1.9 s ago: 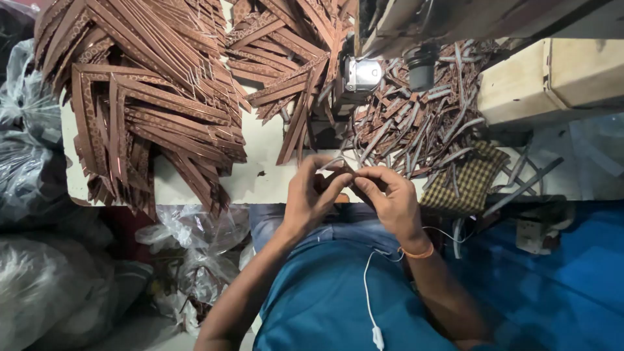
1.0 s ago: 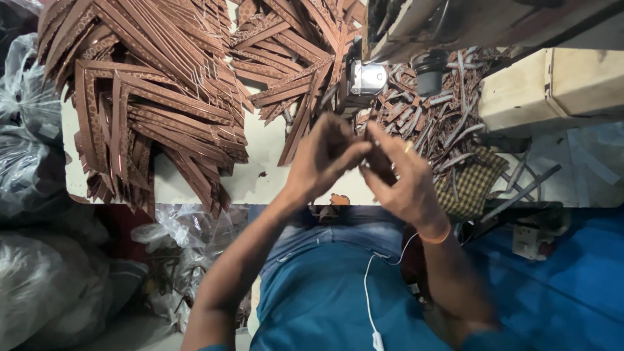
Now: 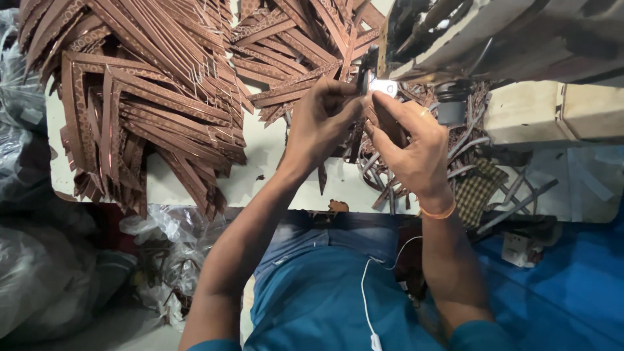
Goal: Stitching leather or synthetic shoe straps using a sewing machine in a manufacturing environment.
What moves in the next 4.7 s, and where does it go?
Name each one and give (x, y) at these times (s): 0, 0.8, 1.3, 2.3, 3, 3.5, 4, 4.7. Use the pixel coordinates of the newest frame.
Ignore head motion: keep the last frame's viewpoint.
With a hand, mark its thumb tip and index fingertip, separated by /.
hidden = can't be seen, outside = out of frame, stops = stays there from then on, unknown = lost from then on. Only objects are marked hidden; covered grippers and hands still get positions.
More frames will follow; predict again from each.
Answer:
brown V-shaped strap with loop strip: (371, 102) (369, 103) (366, 102) (368, 88) (371, 101) (367, 98) stops
left hand: (362, 101)/(354, 93) (362, 102)/(350, 90) (349, 95)/(353, 94) (363, 103)/(354, 70) (364, 118)/(351, 98) (362, 117)/(350, 104) (359, 120)/(355, 105) (342, 114)/(352, 99)
right hand: (370, 128)/(378, 93) (370, 129)/(377, 95) (370, 123)/(364, 121) (387, 123)/(376, 96) (395, 128)/(396, 107) (365, 154)/(372, 121) (379, 144)/(373, 118) (403, 126)/(403, 105)

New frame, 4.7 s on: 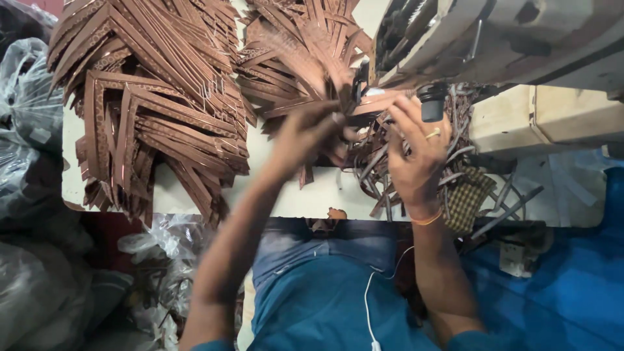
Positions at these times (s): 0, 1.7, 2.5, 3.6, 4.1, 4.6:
brown V-shaped strap with loop strip: (359, 105) (356, 64) hidden hidden hidden hidden
left hand: (339, 118)/(348, 106) (346, 70)/(346, 77) (340, 180)/(343, 182) (309, 174)/(305, 175) unknown
right hand: (393, 128)/(392, 108) (602, 192)/(614, 188) (379, 173)/(374, 164) (343, 179)/(338, 165) (364, 149)/(357, 144) (376, 171)/(373, 159)

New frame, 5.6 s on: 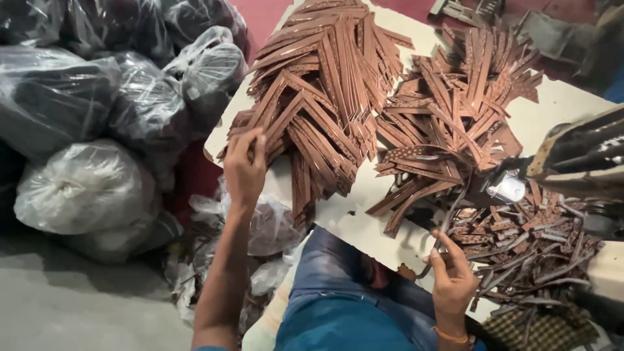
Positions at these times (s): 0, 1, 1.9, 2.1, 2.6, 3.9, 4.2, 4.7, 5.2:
brown V-shaped strap: (285, 78) (459, 251) (464, 238) (463, 238) (467, 266) (460, 275) (462, 275) (466, 276) (470, 279)
thin brown and grey strip: (441, 232) (452, 237) (452, 249) (454, 250) (466, 260) (460, 266) (461, 265) (467, 260) (470, 261)
left hand: (262, 138)/(260, 131) (446, 249)/(452, 248) (453, 236)/(455, 233) (451, 239)/(453, 234) (449, 269)/(459, 262) (442, 287)/(455, 262) (442, 289)/(454, 262) (447, 280)/(448, 267) (450, 286)/(443, 275)
right hand: (432, 251)/(440, 232) (451, 261)/(452, 250) (448, 290)/(446, 282) (455, 294)/(454, 286) (468, 270)/(467, 265) (470, 266)/(472, 259) (470, 265)/(483, 257) (478, 257)/(493, 250) (484, 252)/(503, 248)

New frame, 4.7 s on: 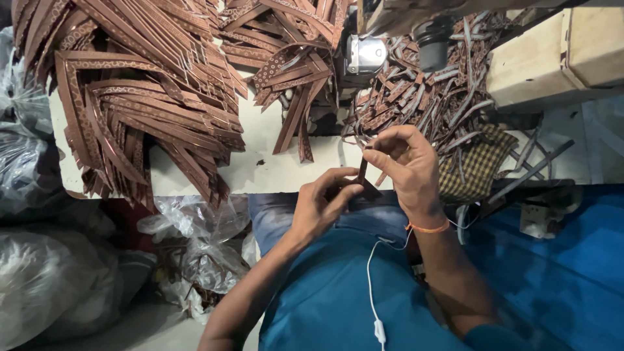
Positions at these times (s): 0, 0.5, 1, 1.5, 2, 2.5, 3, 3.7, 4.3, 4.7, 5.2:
brown V-shaped strap: (362, 183) (364, 186) (363, 184) (344, 169) (356, 147) (351, 68) (352, 68) (345, 72) (349, 68) (346, 55) (348, 52)
thin brown and grey strip: (365, 162) (367, 162) (365, 161) (339, 199) (357, 137) (337, 118) (338, 116) (336, 115) (335, 115) (341, 106) (343, 103)
left hand: (357, 190)/(355, 175) (360, 195)/(352, 187) (356, 190)/(351, 183) (342, 172)/(334, 163) (350, 152)/(336, 134) (347, 71)/(334, 61) (343, 70)/(338, 61) (338, 68)/(338, 59) (345, 71)/(335, 57) (343, 67)/(337, 33) (346, 69)/(333, 33)
right hand: (370, 155)/(380, 140) (374, 146)/(389, 133) (373, 144)/(385, 130) (359, 176)/(358, 167) (347, 179)/(355, 133) (351, 97)/(350, 44) (351, 95)/(354, 54) (346, 78)/(346, 70) (350, 98)/(351, 90) (373, 86)/(353, 58) (368, 85)/(352, 57)

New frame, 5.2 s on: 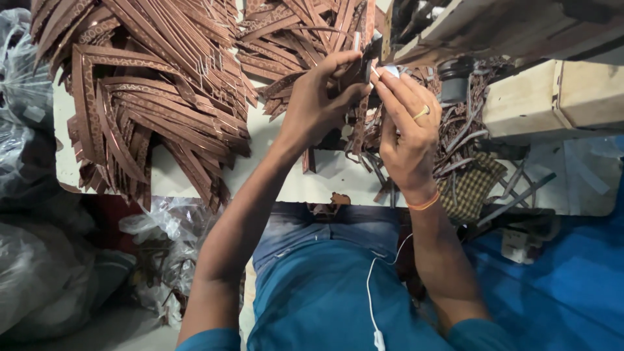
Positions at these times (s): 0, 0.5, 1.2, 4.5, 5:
heap of brown straps with loops: (297, 41) (297, 41) (297, 41) (318, 21) (312, 10)
left hand: (365, 91)/(356, 57) (359, 90)/(356, 59) (346, 79)/(352, 69) (325, 119)/(328, 73) (320, 71)/(323, 44)

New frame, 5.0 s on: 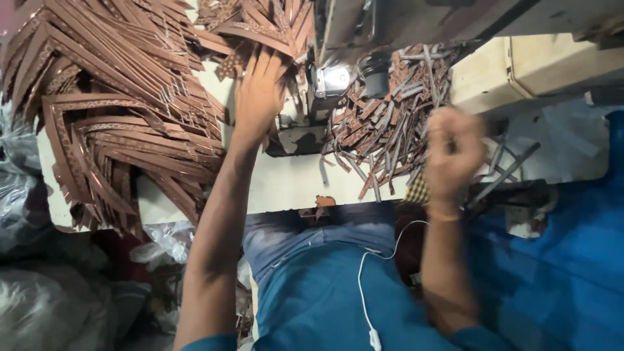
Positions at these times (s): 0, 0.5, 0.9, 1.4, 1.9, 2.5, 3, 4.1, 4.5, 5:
brown V-shaped strap: (51, 101) (51, 101) (51, 101) (51, 101) (51, 101) (47, 109) (327, 178) (332, 173) (334, 177) (339, 192)
thin brown and grey strip: hidden (342, 142) (355, 174) (308, 179) (303, 188) (324, 186) (321, 163) (335, 181) (334, 186) (336, 176)
heap of brown straps with loops: (258, 24) (262, 78) stops
left hand: (284, 79)/(281, 53) (304, 183)/(300, 165) (333, 175)/(339, 163) (306, 170)/(311, 176) (296, 173)/(301, 173) (71, 126)/(54, 130) (316, 186)/(321, 176) (326, 177)/(331, 168) (329, 184)/(332, 172) (332, 196)/(336, 181)
right hand: (442, 119)/(453, 112) (350, 144)/(347, 135) (344, 189)/(347, 168) (322, 197)/(316, 188) (309, 206)/(304, 200) (332, 187)/(326, 184) (335, 189)/(327, 183) (345, 213)/(344, 205) (349, 231)/(339, 216) (360, 193)/(354, 180)

